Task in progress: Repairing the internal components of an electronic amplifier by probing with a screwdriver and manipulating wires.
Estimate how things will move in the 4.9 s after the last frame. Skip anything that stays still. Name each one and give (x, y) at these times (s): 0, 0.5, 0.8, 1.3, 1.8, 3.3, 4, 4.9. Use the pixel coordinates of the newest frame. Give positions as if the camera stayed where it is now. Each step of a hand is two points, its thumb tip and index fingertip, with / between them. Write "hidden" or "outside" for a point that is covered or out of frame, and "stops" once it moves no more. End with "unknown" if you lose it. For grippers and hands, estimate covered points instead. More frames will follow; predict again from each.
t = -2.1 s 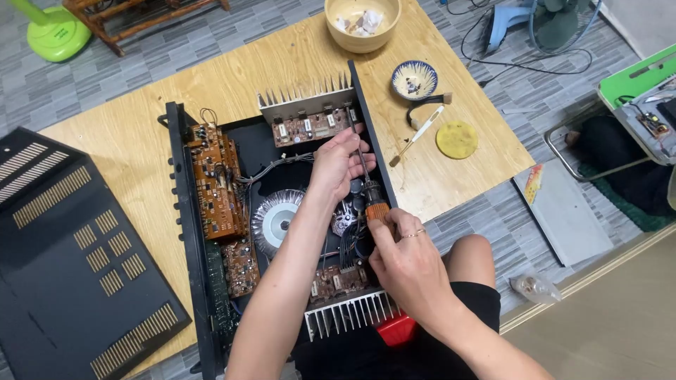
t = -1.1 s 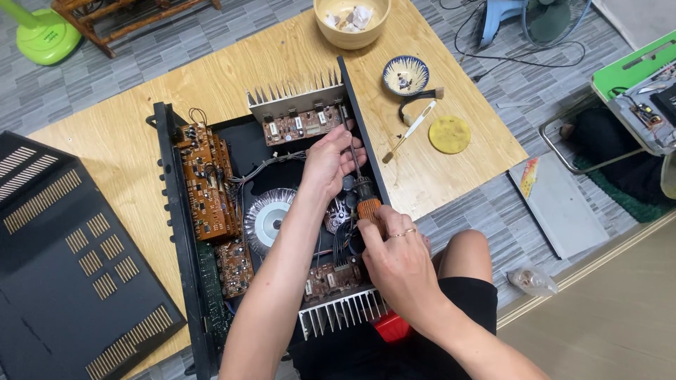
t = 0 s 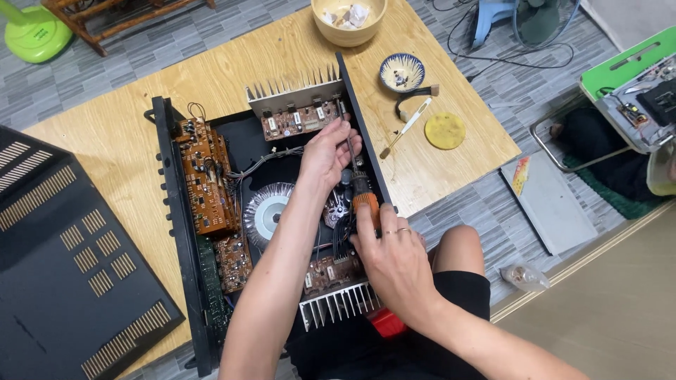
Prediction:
right hand: (355, 233)/(365, 203) (361, 240)/(375, 199) (362, 219)/(394, 210) (358, 224)/(392, 228) (349, 234)/(384, 207) (365, 238)/(376, 216) (359, 226)/(392, 232) (351, 240)/(388, 211)

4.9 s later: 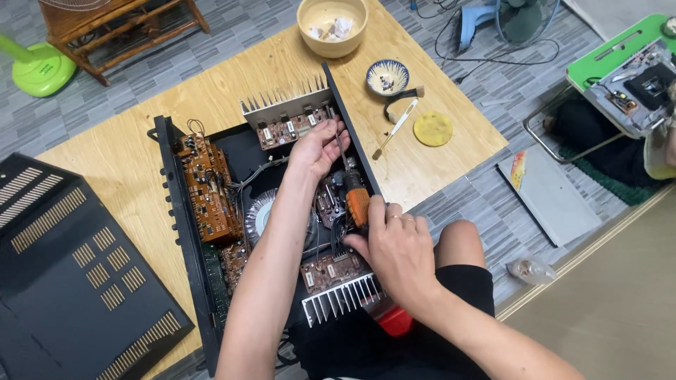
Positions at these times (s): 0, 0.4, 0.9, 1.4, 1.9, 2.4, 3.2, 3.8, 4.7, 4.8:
right hand: (346, 234)/(378, 204) (351, 220)/(381, 222) (355, 235)/(376, 192) (358, 219)/(368, 197) (355, 218)/(377, 201) (350, 218)/(382, 221) (356, 214)/(380, 196) (342, 228)/(382, 219) (339, 224)/(366, 185) (354, 219)/(368, 192)

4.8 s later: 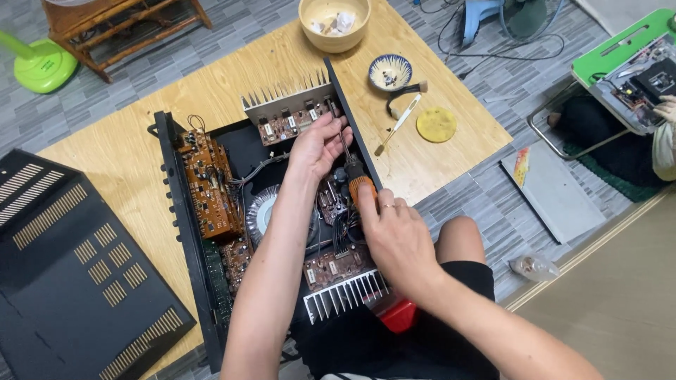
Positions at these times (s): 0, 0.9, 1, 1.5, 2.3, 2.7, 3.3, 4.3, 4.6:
right hand: (356, 215)/(370, 188) (361, 217)/(373, 193) (347, 215)/(381, 214) (349, 218)/(370, 201) (349, 232)/(369, 192) (346, 225)/(384, 198) (352, 213)/(381, 211) (348, 211)/(379, 209) (351, 217)/(390, 208)

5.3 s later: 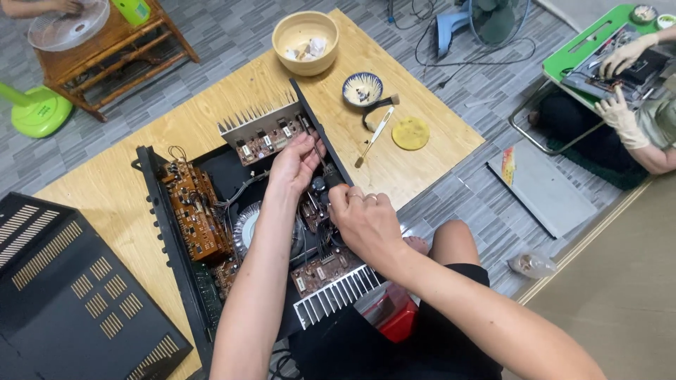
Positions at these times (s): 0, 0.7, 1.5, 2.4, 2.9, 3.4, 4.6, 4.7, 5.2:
orange-handled screwdriver: (332, 176) (325, 188) (306, 190) (348, 296) (329, 320) (341, 305) (358, 293) (357, 293) (356, 309)
left hand: (311, 137)/(307, 132) (311, 137)/(309, 131) (287, 131)/(292, 123) (354, 305)/(362, 303) (332, 320)/(343, 318) (343, 313)/(350, 314) (361, 296)/(360, 304) (361, 296)/(360, 304) (356, 308)/(361, 304)
right hand: (332, 200)/(346, 189) (313, 220)/(336, 199) (360, 99)/(361, 97) (356, 226)/(359, 209) (335, 263)/(336, 257) (336, 274)/(342, 267) (359, 266)/(364, 253) (357, 266)/(364, 252) (380, 104)/(380, 110)

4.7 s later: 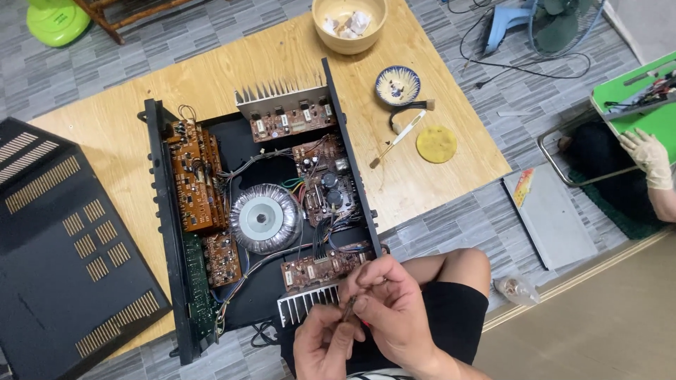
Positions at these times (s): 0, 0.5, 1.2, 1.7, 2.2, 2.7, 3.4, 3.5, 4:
orange-handled screwdriver: (346, 313) (340, 325) (331, 328) (334, 327) (318, 298) (333, 308) stops
small metal screw: hidden hidden hidden hidden hidden (334, 286) (330, 296) (326, 297) (335, 302)
left hand: (349, 320)/(346, 323) (341, 325)/(347, 319) (334, 330)/(336, 320) (334, 326)/(332, 323) (317, 304)/(328, 306) (331, 314)/(340, 314) (325, 321)/(335, 324) stops
right hand: (354, 299)/(364, 285) (416, 115)/(415, 122) (417, 93)/(413, 100) (408, 88)/(403, 95) (380, 105)/(382, 112) (337, 280)/(340, 279) (334, 290)/(337, 288) (332, 296)/(334, 289) (336, 294)/(345, 293)

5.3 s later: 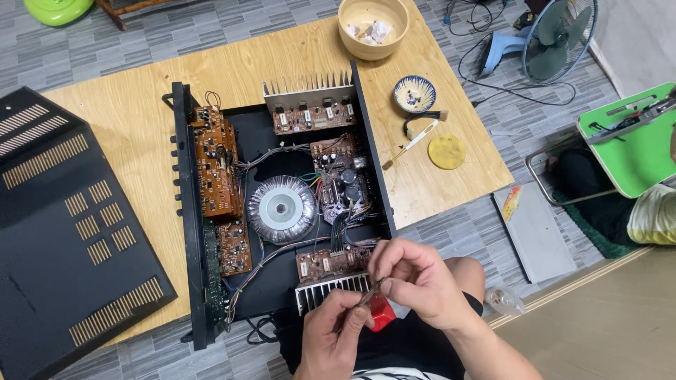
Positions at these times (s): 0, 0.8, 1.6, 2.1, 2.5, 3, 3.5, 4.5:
orange-handled screwdriver: (365, 299) (340, 317) (348, 217) (345, 200) (344, 190) (343, 188) (341, 189) (347, 183)
small metal screw: (377, 285) (335, 234) (336, 110) hidden hidden hidden hidden hidden
left hand: (363, 307)/(368, 312) (344, 291)/(348, 293) (343, 149)/(350, 144) (337, 142)/(338, 136) (336, 137)/(337, 132) (334, 137)/(335, 130) (331, 136)/(333, 129) (339, 140)/(343, 129)
right hand: (380, 285)/(384, 281) (370, 295)/(359, 276) (352, 271)/(360, 226) (348, 241)/(354, 202) (345, 230)/(352, 193) (344, 227)/(350, 189) (343, 226)/(350, 188) (355, 221)/(361, 197)

